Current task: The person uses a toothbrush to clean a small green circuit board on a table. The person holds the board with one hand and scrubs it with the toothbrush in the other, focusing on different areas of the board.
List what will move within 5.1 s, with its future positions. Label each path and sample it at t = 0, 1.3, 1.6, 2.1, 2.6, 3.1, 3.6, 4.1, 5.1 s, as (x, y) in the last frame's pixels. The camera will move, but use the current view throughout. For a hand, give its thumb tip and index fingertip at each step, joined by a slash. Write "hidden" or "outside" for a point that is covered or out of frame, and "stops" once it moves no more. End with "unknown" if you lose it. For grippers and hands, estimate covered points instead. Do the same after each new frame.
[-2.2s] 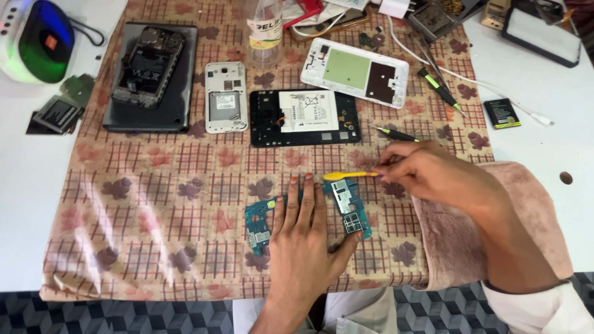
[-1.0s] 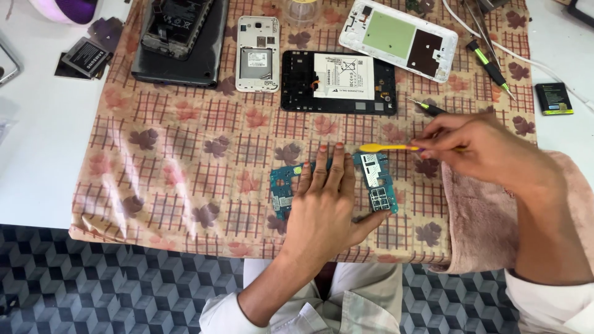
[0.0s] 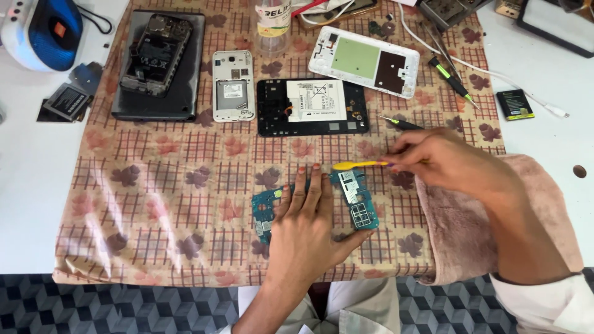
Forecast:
yellow and purple toothbrush: (387, 163) (402, 172) (385, 198) (382, 211) (377, 204) (379, 206) (386, 213) (378, 201) (383, 205)
right hand: (407, 168)/(393, 166) (421, 197)/(403, 182) (397, 220)/(390, 200) (384, 230)/(382, 224) (388, 231)/(384, 228) (388, 229)/(382, 230) (385, 231)/(381, 227) (385, 230)/(383, 223) (386, 218)/(384, 201)

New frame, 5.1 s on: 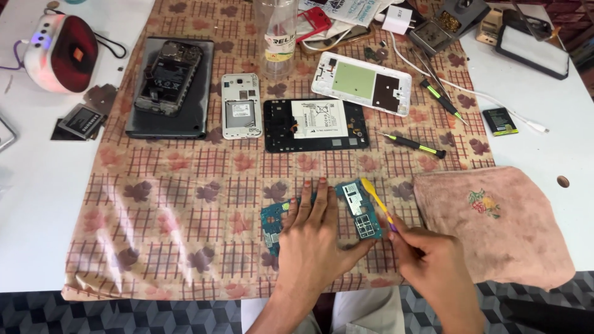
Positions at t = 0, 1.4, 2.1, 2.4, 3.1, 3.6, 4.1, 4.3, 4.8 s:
yellow and purple toothbrush: (390, 221) (392, 226) (393, 220) (391, 218) (395, 223) (399, 234) (385, 219) (394, 234) (394, 233)
right hand: (393, 234)/(391, 217) (395, 240)/(393, 224) (398, 238)/(396, 228) (397, 241)/(396, 225) (404, 246)/(403, 236) (404, 253)/(399, 234) (392, 240)/(389, 227) (401, 256)/(395, 231) (399, 255)/(396, 236)

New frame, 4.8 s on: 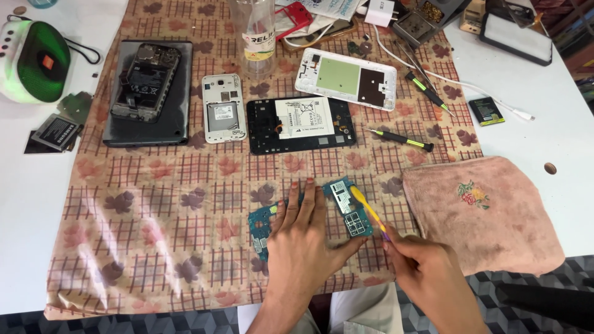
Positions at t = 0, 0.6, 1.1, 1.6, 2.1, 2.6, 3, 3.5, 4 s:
right hand: (388, 252)/(384, 233) (386, 260)/(382, 245) (393, 260)/(387, 238) (389, 260)/(383, 240) (386, 264)/(382, 249) (389, 262)/(388, 244) (393, 266)/(392, 250) (383, 265)/(380, 244) (382, 263)/(381, 243)

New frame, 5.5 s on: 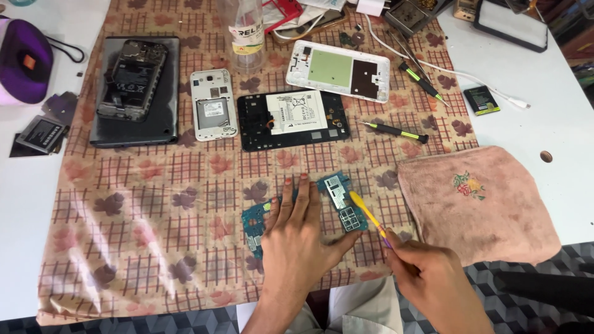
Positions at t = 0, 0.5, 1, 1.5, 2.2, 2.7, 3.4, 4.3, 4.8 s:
yellow and purple toothbrush: (383, 236) (377, 210) (384, 222) (371, 210) (363, 205) (364, 220) (359, 216) (346, 220) (354, 226)
left hand: (358, 232)/(310, 191) (358, 230)/(310, 189) (357, 231)/(311, 190) (353, 228)/(308, 189) (352, 227)/(308, 187) (351, 228)/(306, 188) (353, 230)/(308, 188) (352, 251)/(304, 186) (357, 258)/(305, 189)
right hand: (390, 256)/(386, 238) (383, 233)/(379, 223) (388, 244)/(387, 228) (374, 225)/(372, 204) (371, 228)/(366, 214) (374, 238)/(361, 214) (373, 238)/(364, 214) (358, 252)/(349, 232) (364, 247)/(352, 214)

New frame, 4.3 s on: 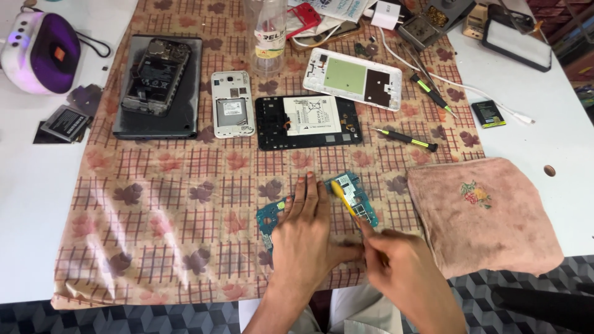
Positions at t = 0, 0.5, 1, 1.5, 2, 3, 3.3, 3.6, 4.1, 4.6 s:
yellow and purple toothbrush: (358, 221) (366, 228) (368, 231) (363, 228) (373, 243) (389, 186) (376, 185) (384, 180) (396, 186) (421, 182)
small green circuit board: (316, 210) (318, 208) (320, 205) (319, 205) (319, 208) (318, 210) (317, 210) (323, 223) (335, 216) (349, 224)
left hand: (364, 252)/(319, 186) (369, 258)/(319, 189) (365, 248)/(320, 188) (366, 253)/(319, 188) (354, 230)/(320, 189) (334, 224)/(320, 190) (334, 223)/(323, 189) (334, 222)/(331, 191) (344, 214)/(359, 192) (389, 217)/(396, 200)
right hand: (369, 253)/(361, 233) (376, 248)/(364, 216) (381, 255)/(366, 218) (373, 254)/(364, 222) (387, 270)/(373, 230) (374, 204)/(383, 178) (361, 207)/(370, 193) (360, 206)/(373, 192) (377, 213)/(383, 184) (410, 204)/(402, 183)

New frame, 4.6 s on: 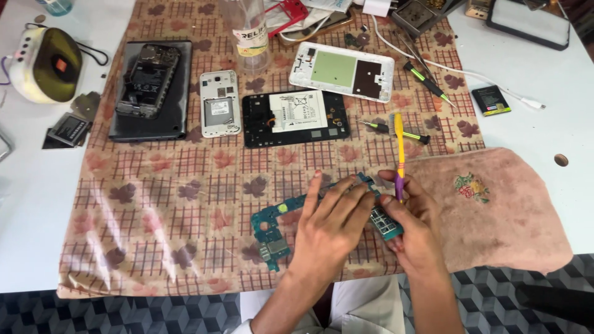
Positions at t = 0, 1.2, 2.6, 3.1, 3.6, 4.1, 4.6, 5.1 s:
yellow and purple toothbrush: (400, 176) (420, 239) (451, 203) (358, 214) (354, 229) (348, 240) (359, 232) (379, 230)
small green circuit board: (325, 219) (315, 223) (298, 217) (301, 217) (300, 223) stops
left hand: (362, 211)/(369, 194) (338, 227)/(339, 207) (323, 218)/(330, 199) (303, 217)/(306, 177) (299, 220)/(302, 181) (297, 226)/(304, 183) stops
right hand: (387, 199)/(382, 177) (369, 223)/(369, 214) (389, 199)/(400, 178) (372, 227)/(372, 207) (367, 243)/(363, 226) (360, 264)/(353, 242) (375, 250)/(364, 228) (396, 244)/(382, 226)

